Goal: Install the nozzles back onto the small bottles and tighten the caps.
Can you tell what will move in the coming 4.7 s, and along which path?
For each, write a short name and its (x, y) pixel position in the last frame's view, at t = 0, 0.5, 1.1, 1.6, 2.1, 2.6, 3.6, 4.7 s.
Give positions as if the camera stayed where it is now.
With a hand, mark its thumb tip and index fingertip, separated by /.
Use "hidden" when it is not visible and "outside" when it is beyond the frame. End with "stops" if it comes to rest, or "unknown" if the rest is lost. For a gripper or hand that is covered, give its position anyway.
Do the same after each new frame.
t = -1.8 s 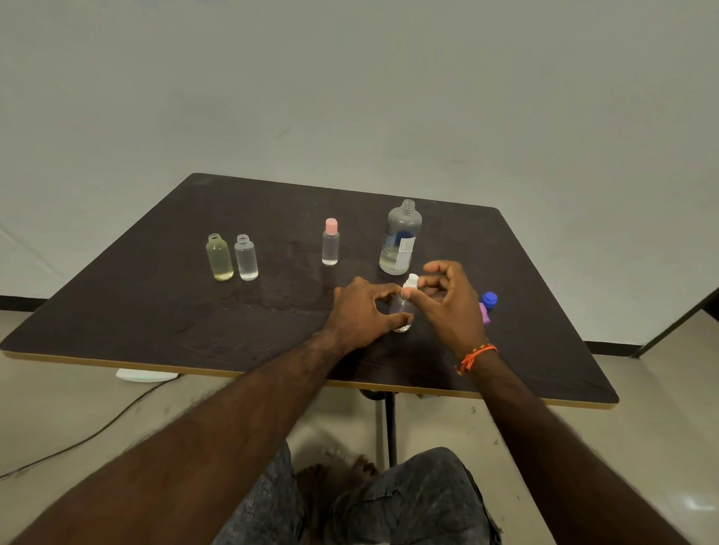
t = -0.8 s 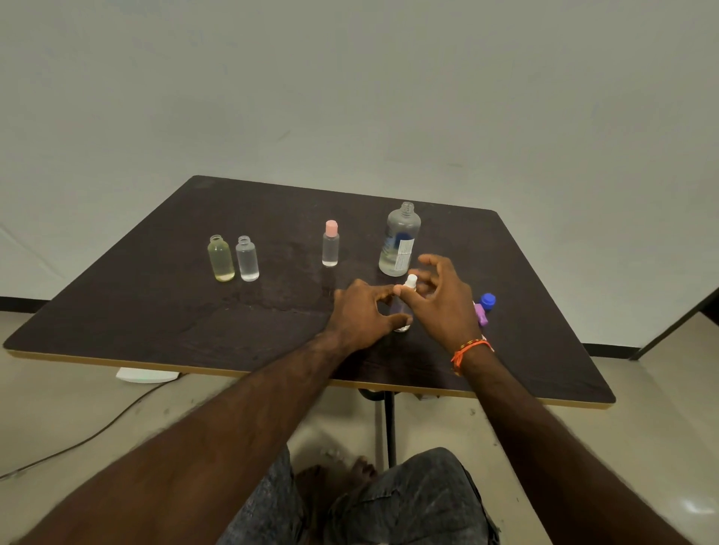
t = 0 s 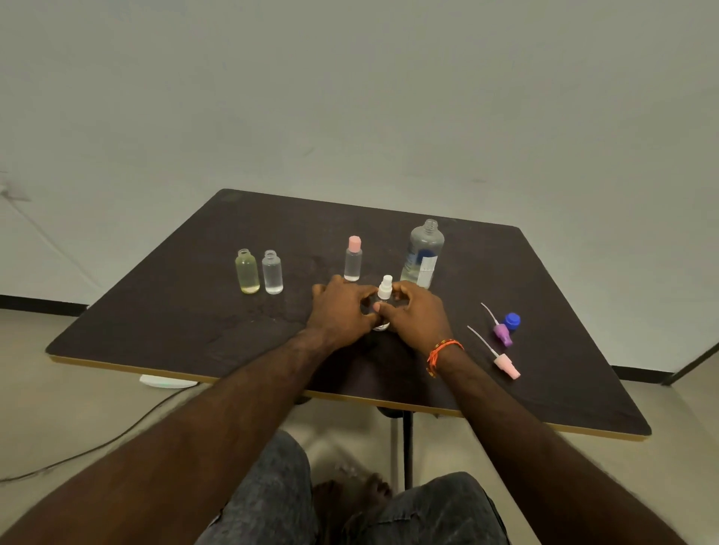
small clear bottle with purple label: (381, 311) (337, 275) (336, 267) stops
white spray nozzle: (385, 287) (336, 250) (337, 243) stops
small clear spray bottle: (272, 274) (272, 274) (285, 279) (296, 283) (392, 315) (407, 320) stops
pink spray nozzle: (507, 365) (507, 365) (507, 365) (507, 365) (500, 359) (493, 353) (413, 294) (413, 295)
left hand: (382, 310)/(380, 291) (341, 268)/(326, 268) (326, 274)/(306, 248) (300, 280)/(303, 264) (403, 312)/(394, 292) (422, 324)/(406, 304) (420, 320)/(405, 302) (418, 320)/(402, 312)
right hand: (377, 305)/(385, 291) (344, 269)/(342, 262) (354, 278)/(352, 273) (388, 303)/(390, 293) (464, 331)/(467, 323) (492, 351)/(495, 344) (417, 297)/(407, 290) (406, 299)/(414, 269)

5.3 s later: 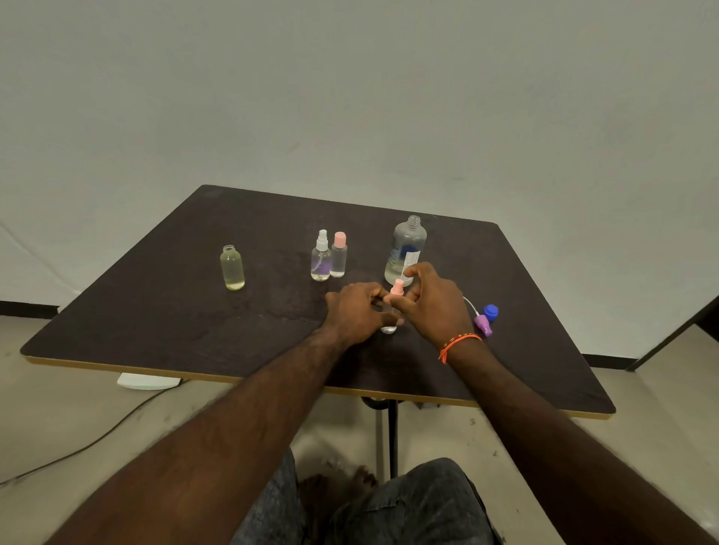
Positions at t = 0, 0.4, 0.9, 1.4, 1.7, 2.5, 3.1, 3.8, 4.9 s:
small clear spray bottle: (391, 315) (391, 315) (391, 314) (391, 314) (347, 307) (303, 265) stops
pink spray nozzle: (397, 289) (397, 288) (397, 288) (396, 289) (351, 282) (303, 244) stops
small yellowish bottle: (231, 270) (231, 270) (231, 270) (231, 270) (231, 270) (231, 270) (234, 264) (273, 291) (410, 313)
left hand: (399, 314)/(387, 307) (402, 315)/(383, 308) (401, 314)/(386, 303) (399, 316)/(384, 305) (353, 309)/(339, 303) (304, 265)/(294, 261) (255, 270)/(226, 236) (283, 293)/(265, 281) (419, 315)/(405, 294)
right hand: (387, 300)/(405, 271) (392, 292)/(407, 265) (398, 286)/(400, 270) (393, 294)/(398, 276) (351, 282)/(351, 280) (312, 269)/(305, 253) (325, 286)/(320, 280) (310, 309)/(311, 285) (481, 315)/(489, 319)

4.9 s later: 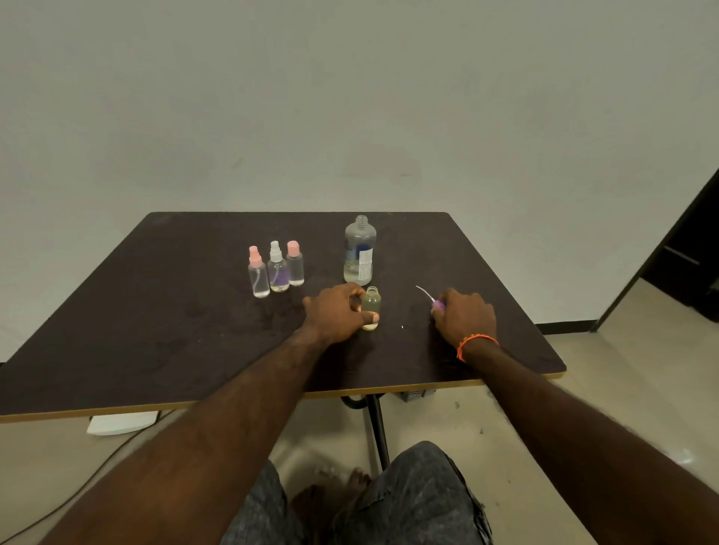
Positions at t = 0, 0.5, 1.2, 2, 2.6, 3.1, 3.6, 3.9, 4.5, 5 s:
small yellowish bottle: (371, 309) (371, 308) (371, 311) (370, 312) (370, 312) (370, 311) (370, 311) (371, 312) (276, 313) (232, 286)
purple spray nozzle: (438, 306) (421, 265) (375, 286) (370, 287) (371, 284) (372, 286) (372, 284) (371, 284) (272, 287) (228, 263)
left hand: (377, 310)/(363, 292) (378, 312)/(363, 296) (377, 313)/(363, 297) (375, 314)/(361, 300) (376, 316)/(361, 300) (376, 316)/(361, 301) (377, 315)/(360, 304) (377, 316)/(360, 306) (280, 315)/(267, 307) (239, 291)/(226, 283)
right hand: (437, 300)/(446, 303) (410, 267)/(415, 264) (373, 289)/(373, 290) (377, 287)/(364, 264) (372, 292)/(368, 265) (371, 296)/(369, 265) (371, 296)/(369, 271) (367, 296)/(371, 271) (272, 299)/(277, 286) (249, 300)/(240, 294)

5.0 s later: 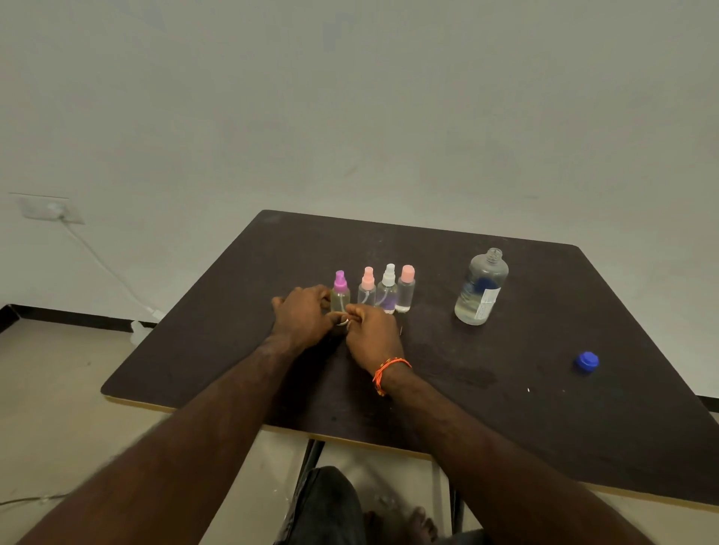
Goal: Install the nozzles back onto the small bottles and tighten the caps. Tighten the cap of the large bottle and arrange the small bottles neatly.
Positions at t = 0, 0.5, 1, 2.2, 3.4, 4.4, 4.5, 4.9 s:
large clear labeled bottle: (482, 289) (482, 289) (482, 289) (480, 342) stops
blue bottle cap: (588, 361) (588, 361) (588, 361) (542, 364) (494, 299) stops
left hand: (345, 310)/(332, 299) (347, 314)/(323, 292) (494, 354)/(462, 303) (501, 358)/(476, 313) (499, 358)/(472, 316) (499, 358)/(471, 315) (499, 358)/(475, 315) (500, 359)/(471, 320)
right hand: (356, 324)/(347, 315) (384, 320)/(376, 315) (539, 346)/(530, 340) (537, 373)/(546, 363) (484, 324)/(502, 289) (476, 303)/(502, 299) (469, 309)/(495, 299) (481, 305)/(491, 292)

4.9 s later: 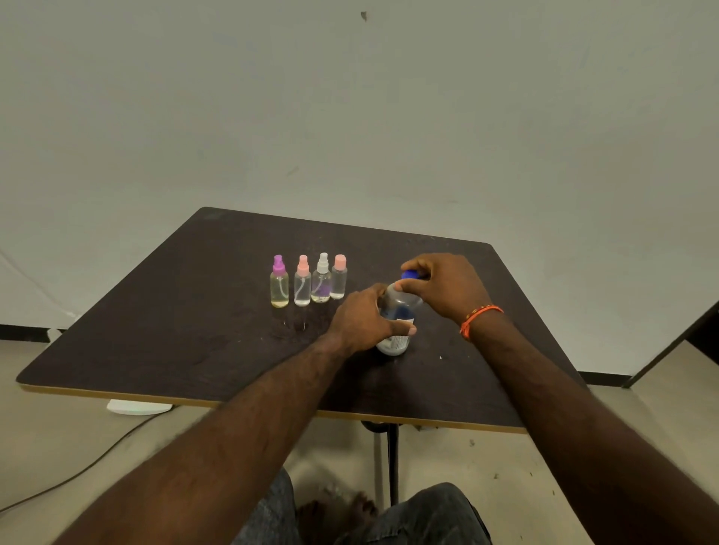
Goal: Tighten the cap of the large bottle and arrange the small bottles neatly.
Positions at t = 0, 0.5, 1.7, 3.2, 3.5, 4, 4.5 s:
small clear bottle with purple label: (321, 287) (321, 287) (321, 287) (321, 287) (318, 287) (317, 286) (310, 263)
white spray nozzle: (322, 263) (322, 263) (322, 263) (322, 263) (319, 262) (319, 262) (311, 240)
small clear spray bottle: (302, 290) (302, 290) (302, 290) (302, 290) (301, 289) (300, 287) (294, 262)
pink spray nozzle: (303, 264) (303, 264) (303, 264) (303, 264) (302, 265) (301, 263) (294, 239)
small yellowish bottle: (279, 290) (279, 290) (279, 290) (280, 287) (283, 287) (283, 285) (278, 261)
purple spray nozzle: (279, 264) (279, 264) (279, 264) (279, 266) (283, 265) (283, 265) (278, 241)
small bottle with pink cap: (338, 278) (338, 278) (338, 278) (339, 280) (336, 278) (336, 280) (327, 259)
large clear labeled bottle: (398, 318) (397, 317) (454, 319) stops
blue bottle cap: (410, 275) (410, 276) (468, 283) stops
left hand: (414, 329)/(393, 299) (413, 329)/(391, 299) (462, 334)/(450, 301) (302, 300)/(280, 277) (299, 296)/(285, 277) (302, 297)/(293, 280) (295, 271)/(288, 259)
right hand: (396, 282)/(406, 273) (394, 285)/(408, 273) (442, 316)/(461, 297) (332, 293)/(337, 279) (327, 292)/(335, 280) (321, 292)/(325, 278) (311, 268)/(317, 256)

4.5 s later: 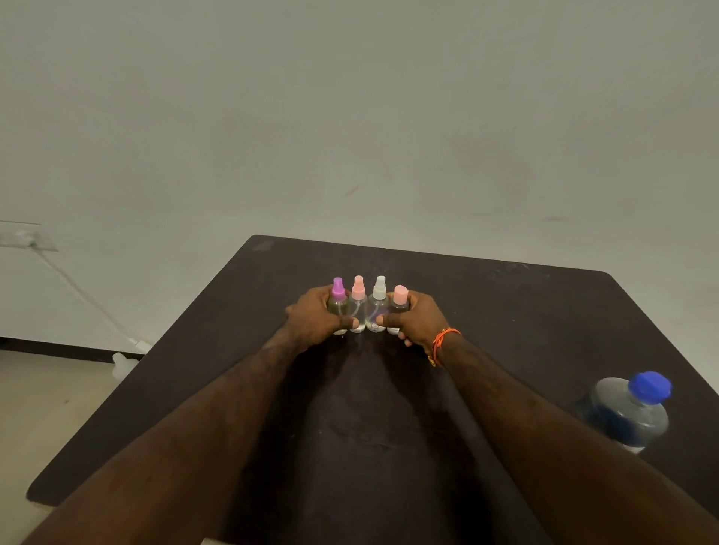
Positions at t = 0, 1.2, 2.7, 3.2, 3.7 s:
small clear bottle with purple label: (377, 314) (367, 262) stops
white spray nozzle: (380, 288) (369, 239) stops
small clear spray bottle: (357, 314) (351, 262) stops
pink spray nozzle: (358, 288) (352, 239) stops
small yellowish bottle: (338, 311) (335, 263) stops
purple spray nozzle: (338, 289) (336, 239) stops
small bottle with pink cap: (399, 308) (383, 261) stops
large clear labeled bottle: (624, 416) (624, 416) (624, 416) (613, 432) (622, 388)
blue bottle cap: (649, 388) hidden hidden (632, 373) (642, 333)
left hand: (358, 325)/(350, 308) (348, 280)/(313, 244) (560, 473)/(499, 320) (616, 449)/(599, 377) (625, 395)/(607, 335)
right hand: (379, 321)/(385, 302) (376, 285)/(401, 248) (621, 393)/(644, 307) (623, 454)/(632, 392) (624, 400)/(649, 349)

